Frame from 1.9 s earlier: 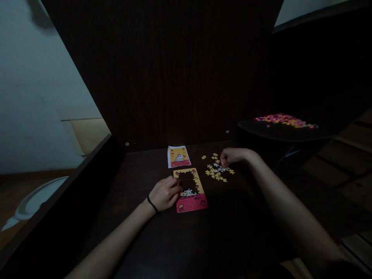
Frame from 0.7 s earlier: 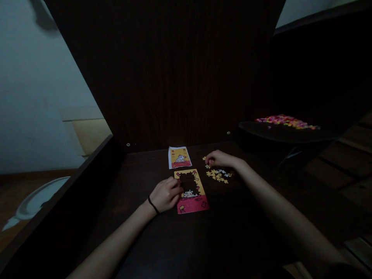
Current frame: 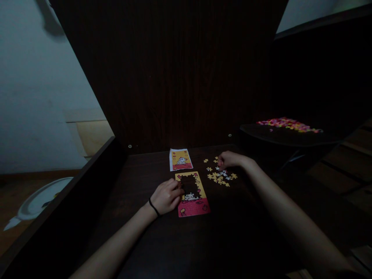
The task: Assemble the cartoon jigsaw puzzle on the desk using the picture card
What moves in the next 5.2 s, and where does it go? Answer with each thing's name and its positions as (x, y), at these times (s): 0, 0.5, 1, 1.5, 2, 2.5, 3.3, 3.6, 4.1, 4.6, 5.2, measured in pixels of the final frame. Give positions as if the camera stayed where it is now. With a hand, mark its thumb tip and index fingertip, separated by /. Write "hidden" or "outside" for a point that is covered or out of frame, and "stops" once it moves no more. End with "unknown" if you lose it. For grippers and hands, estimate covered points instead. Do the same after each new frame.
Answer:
white jigsaw piece with dark markings: hidden hidden hidden (224, 170) (224, 170) (224, 170) (209, 166) (199, 169) (195, 175) (193, 189) (195, 188)
left hand: (179, 195)/(184, 193) (179, 194)/(184, 193) (179, 192)/(183, 192) (178, 190)/(182, 189) (178, 189)/(182, 190) (178, 189)/(181, 189) (178, 189)/(182, 189) (178, 190)/(182, 190) (178, 191)/(182, 191) (180, 199)/(188, 197) (182, 197)/(191, 187)
right hand: (221, 170)/(221, 168) (219, 170)/(218, 168) (218, 166)/(216, 166) (224, 172)/(224, 172) (228, 168)/(225, 168) (225, 170)/(226, 170) (209, 166)/(209, 165) (200, 168)/(200, 169) (196, 174)/(197, 175) (193, 186)/(193, 189) (195, 185)/(194, 187)

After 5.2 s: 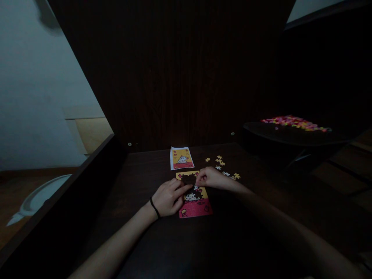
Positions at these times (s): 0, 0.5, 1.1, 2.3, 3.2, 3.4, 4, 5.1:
left hand: (183, 197)/(192, 187) (189, 200)/(195, 189) (189, 203)/(195, 193) (193, 208)/(198, 193) (192, 208)/(198, 193) (192, 208)/(198, 193) (191, 202)/(195, 189) (186, 198)/(194, 193)
right hand: (196, 185)/(196, 187) (195, 185)/(195, 187) (197, 189)/(197, 190) (203, 184)/(202, 185) (203, 190)/(203, 192) (202, 190)/(203, 193) (202, 190)/(203, 193) (202, 188)/(202, 190)

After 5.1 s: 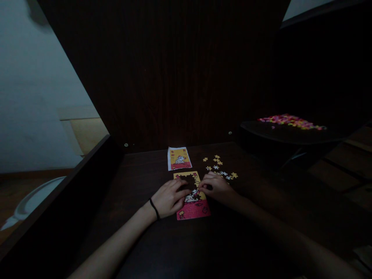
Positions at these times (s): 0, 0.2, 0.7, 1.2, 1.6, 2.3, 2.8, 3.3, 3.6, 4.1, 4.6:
right hand: (200, 188)/(199, 190) (200, 186)/(200, 189) (200, 185)/(201, 188) (200, 187)/(200, 190) (200, 191)/(199, 194) (199, 191)/(199, 193) (198, 192)/(200, 193) (203, 187)/(201, 190) (203, 183)/(202, 188) (203, 179)/(203, 184) (203, 180)/(203, 184)

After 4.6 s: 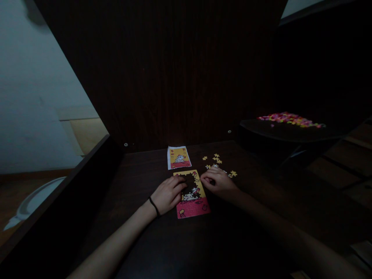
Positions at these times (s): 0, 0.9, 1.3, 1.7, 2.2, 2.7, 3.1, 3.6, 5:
right hand: (202, 178)/(202, 183) (204, 185)/(204, 191) (204, 189)/(201, 193) (204, 189)/(203, 194) stops

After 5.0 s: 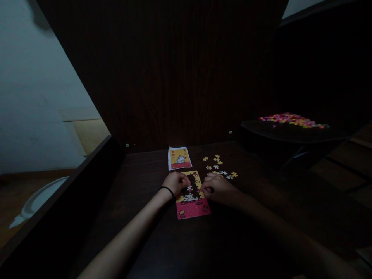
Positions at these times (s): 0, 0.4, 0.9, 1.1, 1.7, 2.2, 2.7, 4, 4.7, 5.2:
left hand: (188, 185)/(190, 186) (188, 183)/(189, 184) (192, 183)/(192, 183) (192, 184)/(193, 183) (191, 183)/(192, 181) (193, 185)/(194, 181) (191, 183)/(193, 181) (194, 184)/(195, 184) (193, 182)/(193, 183) (200, 186)/(200, 185)
right hand: (203, 191)/(205, 196) (203, 191)/(206, 196) (203, 190)/(203, 195) (204, 190)/(203, 195) (204, 183)/(203, 187) (203, 187)/(199, 189) (203, 187)/(199, 189) (203, 187)/(199, 190) (204, 187)/(199, 189) (200, 181)/(198, 182)

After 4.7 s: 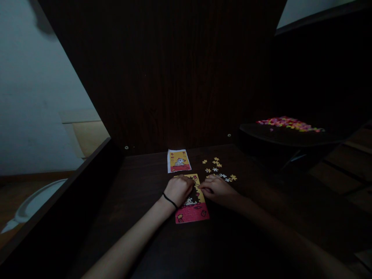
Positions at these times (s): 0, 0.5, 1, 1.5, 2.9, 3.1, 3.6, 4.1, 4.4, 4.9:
white jigsaw piece with dark markings: hidden hidden (215, 164) (224, 170) hidden hidden hidden hidden hidden hidden
left hand: (192, 185)/(192, 186) (199, 189)/(199, 188) (176, 170)/(175, 166) (173, 173)/(174, 170) (167, 177)/(168, 177) (168, 178)/(169, 177) (175, 182)/(176, 180) (176, 186)/(179, 185) (181, 198)/(185, 196) (180, 199)/(185, 196)
right hand: (203, 190)/(199, 192) (199, 184)/(197, 185) (215, 164)/(215, 165) (228, 167)/(224, 169) (209, 170)/(208, 170) (209, 172)/(209, 171) (208, 171)/(208, 171) stops

